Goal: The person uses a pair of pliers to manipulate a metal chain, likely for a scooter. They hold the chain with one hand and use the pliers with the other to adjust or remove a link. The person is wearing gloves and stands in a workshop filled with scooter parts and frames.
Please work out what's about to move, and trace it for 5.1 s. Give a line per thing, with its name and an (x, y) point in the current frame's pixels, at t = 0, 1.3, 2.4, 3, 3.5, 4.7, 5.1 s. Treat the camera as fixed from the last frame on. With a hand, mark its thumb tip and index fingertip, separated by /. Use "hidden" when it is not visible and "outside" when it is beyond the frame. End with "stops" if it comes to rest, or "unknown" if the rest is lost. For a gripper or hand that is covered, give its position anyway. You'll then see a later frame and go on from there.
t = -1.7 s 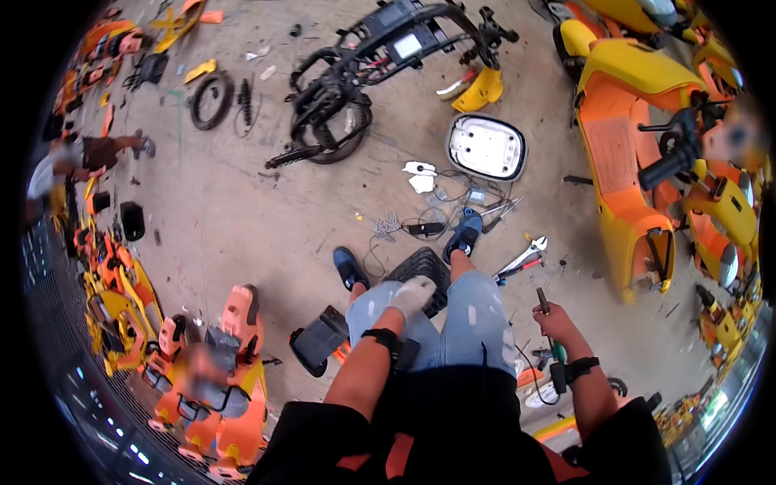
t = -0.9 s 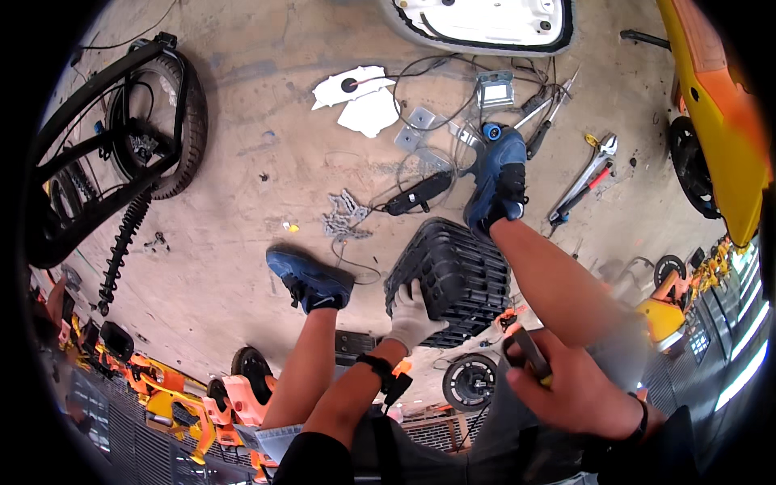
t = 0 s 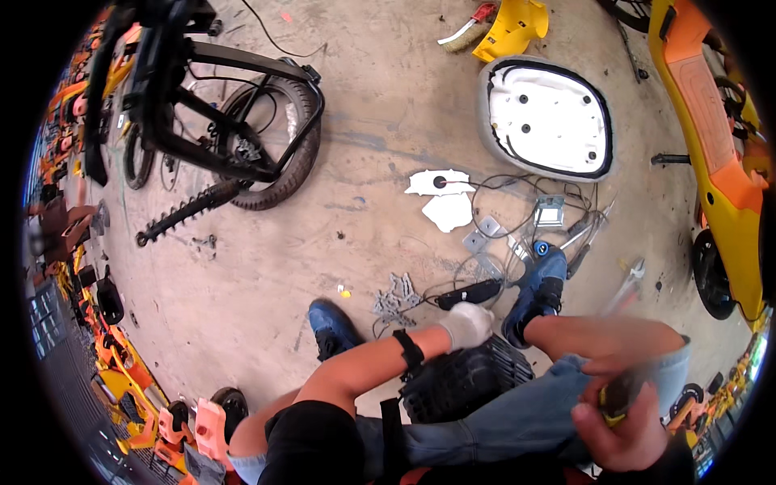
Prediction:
green and yellow pliers: (616, 406) (616, 421) (622, 403) (534, 348) (514, 324) (602, 427) (562, 419)
metal roller chain: (396, 301) (399, 275) (416, 391) (375, 468) (421, 430) (489, 322) (380, 352)
left hand: (490, 329)/(481, 321) (397, 295)/(382, 288) (393, 341)/(357, 343) (288, 357)/(302, 360) (444, 397)/(416, 339) (462, 250)/(421, 187) (311, 201)/(294, 145)
right hand: (583, 405)/(590, 366) (595, 422)/(609, 393) (599, 411)/(607, 378) (475, 367)/(474, 323) (459, 349)/(479, 304) (528, 448)/(556, 396) (469, 451)/(483, 388)

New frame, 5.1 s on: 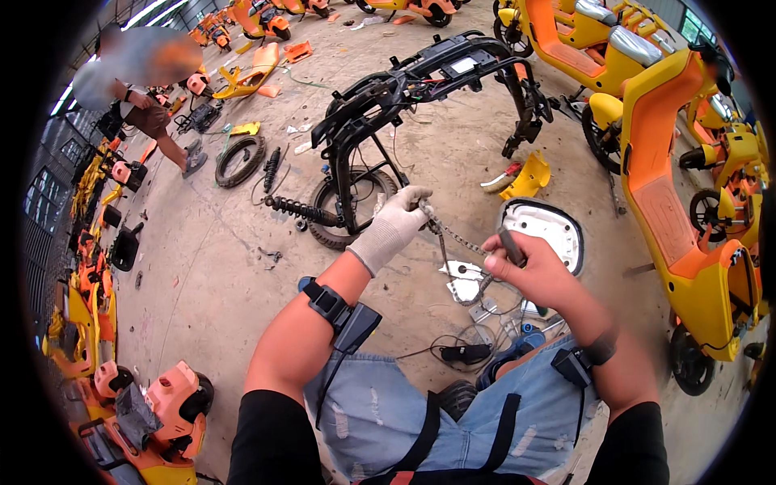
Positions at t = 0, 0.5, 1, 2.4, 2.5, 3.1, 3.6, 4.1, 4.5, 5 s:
green and yellow pliers: (519, 261) (502, 263) (517, 255) (553, 235) (558, 236) (591, 217) (586, 262) (544, 251) (511, 298) (514, 273)
metal roller chain: (453, 240) (447, 234) (457, 241) (491, 248) (487, 247) (499, 242) (508, 245) (482, 255) (464, 249) (459, 238)
left hand: (430, 210)/(426, 193) (417, 211)/(430, 177) (436, 212)/(436, 185) (442, 225)/(454, 228) (442, 229)/(452, 234) (406, 281)/(392, 282) (408, 290)/(448, 227) (421, 189)/(465, 167) (455, 217)/(456, 185) (457, 239)/(460, 187)
right hand: (485, 261)/(488, 255) (492, 276)/(501, 270) (509, 266)/(519, 262) (532, 226)/(534, 220) (537, 226)/(539, 221) (583, 215)/(592, 198) (590, 198)/(579, 219) (537, 263)/(541, 254) (482, 264)/(468, 266) (484, 257)/(483, 260)

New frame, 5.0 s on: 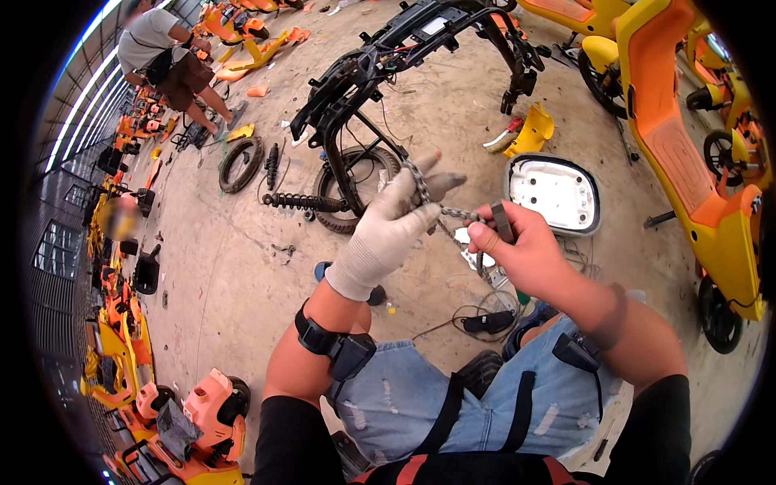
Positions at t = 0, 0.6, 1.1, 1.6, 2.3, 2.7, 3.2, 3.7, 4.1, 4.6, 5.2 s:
green and yellow pliers: (508, 240) (510, 226) (499, 229) (552, 218) (557, 219) (557, 218) (558, 214) (569, 207) (551, 219) (548, 237) (537, 246)
metal roller chain: (441, 210) (474, 234) (477, 259) (472, 207) (470, 204) (481, 208) (483, 198) (534, 200) (512, 213) (488, 222) (515, 203)
left hand: (438, 211)/(436, 154) (468, 251)/(487, 190) (473, 248)/(471, 236) (415, 196)/(421, 188) (411, 186)/(417, 174) (436, 204)/(434, 202) (416, 194)/(423, 188) (393, 189)/(398, 186) (490, 244)/(481, 215) (447, 199)/(431, 190) (506, 250)/(499, 234)
right hand: (471, 227)/(473, 229) (478, 220)/(478, 219) (467, 239)/(480, 231) (522, 174)/(523, 183) (543, 155)/(535, 169) (542, 159)/(533, 173) (547, 156)/(534, 166) (544, 162)/(542, 164) (520, 185)/(520, 186) (521, 179)/(517, 189) (543, 160)/(537, 180)

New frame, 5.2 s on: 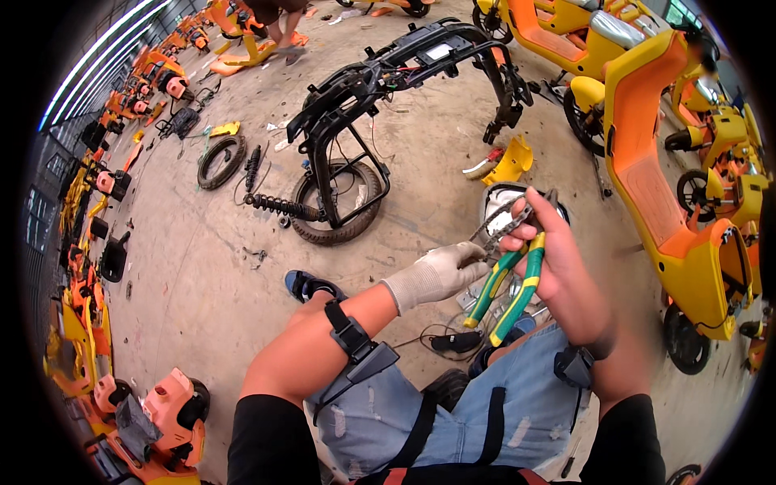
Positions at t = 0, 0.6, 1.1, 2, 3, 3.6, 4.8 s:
green and yellow pliers: (519, 264) (524, 269) (506, 271) (515, 265) (551, 247) (562, 236) (558, 249)
metal roller chain: (500, 226) (495, 220) (479, 253) (458, 243) (471, 237) (494, 220) (515, 240)
left hand: (486, 269)/(478, 254) (487, 243)/(485, 254) (480, 246)/(500, 252) (465, 243)/(464, 251) (422, 202)/(441, 217) (409, 191)/(419, 199) (450, 263)/(465, 250)
right hand: (531, 188)/(524, 205) (540, 189)/(538, 206) (496, 224)/(483, 221) (472, 265)/(467, 226) (527, 222)/(530, 210) (574, 196)/(569, 186) (594, 185)/(583, 187)

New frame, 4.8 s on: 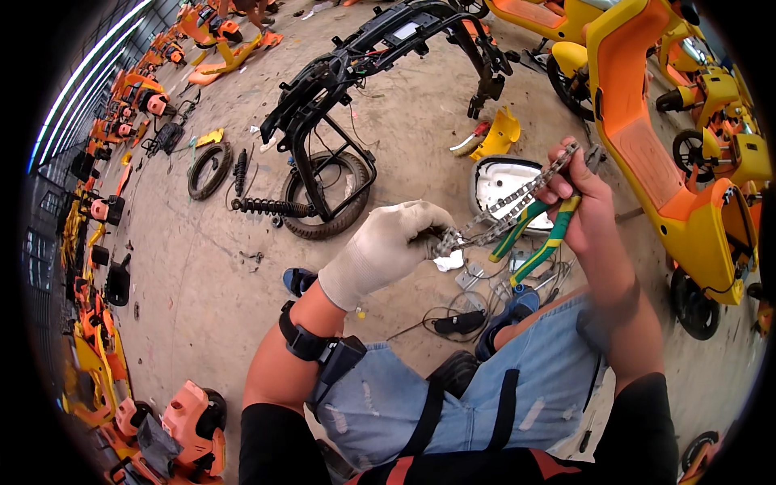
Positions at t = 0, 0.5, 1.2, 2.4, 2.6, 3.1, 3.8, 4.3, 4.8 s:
green and yellow pliers: (548, 221) (544, 230) (527, 230) (496, 256) (518, 240) (538, 234) (527, 235) (526, 238) (528, 244)
metal roller chain: (500, 216) (507, 234) (431, 247) (421, 239) (425, 207) (450, 210) (482, 225) (480, 241) (470, 235)
left hand: (434, 246)/(448, 230) (446, 268)/(481, 266) (429, 240)/(446, 217) (365, 190)/(391, 172) (357, 192)/(377, 174) (404, 221)/(395, 217) (476, 268)/(479, 258) (498, 278)/(502, 229) (470, 264)/(484, 236)
right hand: (581, 149)/(569, 152) (549, 161)/(538, 170) (482, 207)/(486, 213) (460, 266)/(454, 273) (477, 232)/(467, 245) (525, 181)/(511, 196) (527, 159)/(511, 174) (528, 158)/(511, 174) (519, 167)/(501, 183)

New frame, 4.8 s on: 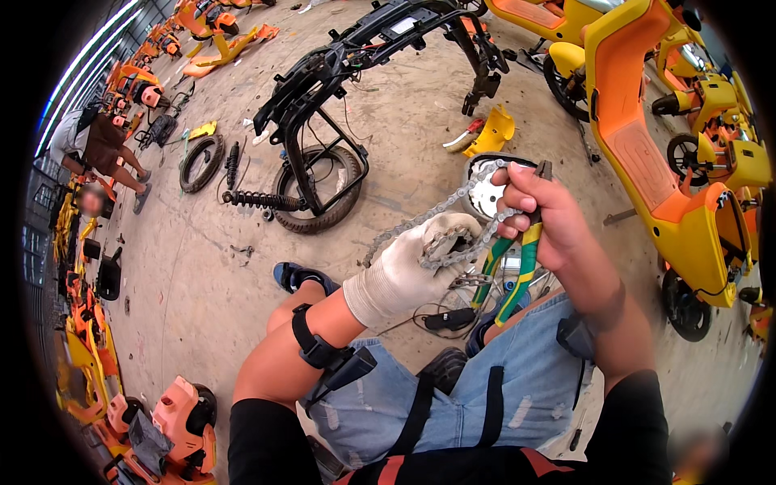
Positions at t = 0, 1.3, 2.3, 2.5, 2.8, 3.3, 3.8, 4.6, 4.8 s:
green and yellow pliers: (521, 240) (536, 252) (531, 234) (528, 237) (508, 252) (453, 237) (463, 247) (490, 258) (496, 261)
metal roller chain: (463, 230) (463, 207) (449, 205) (451, 219) (417, 243) (422, 230) (416, 241) (422, 247) (424, 246)
left hand: (463, 259)/(477, 232) (418, 216)/(428, 206) (395, 197)/(410, 196) (382, 192)/(410, 199) (364, 163)/(401, 164) (370, 163)/(402, 161) (375, 169)/(407, 171) (373, 183)/(405, 184) (368, 180)/(403, 179)
right hand: (514, 163)/(495, 179) (518, 181)/(500, 192) (522, 165)/(506, 169) (504, 181)/(498, 191) (458, 225)/(456, 228) (415, 266)/(420, 220) (423, 265)/(423, 235) (452, 221)/(459, 232) (459, 223)/(464, 235)

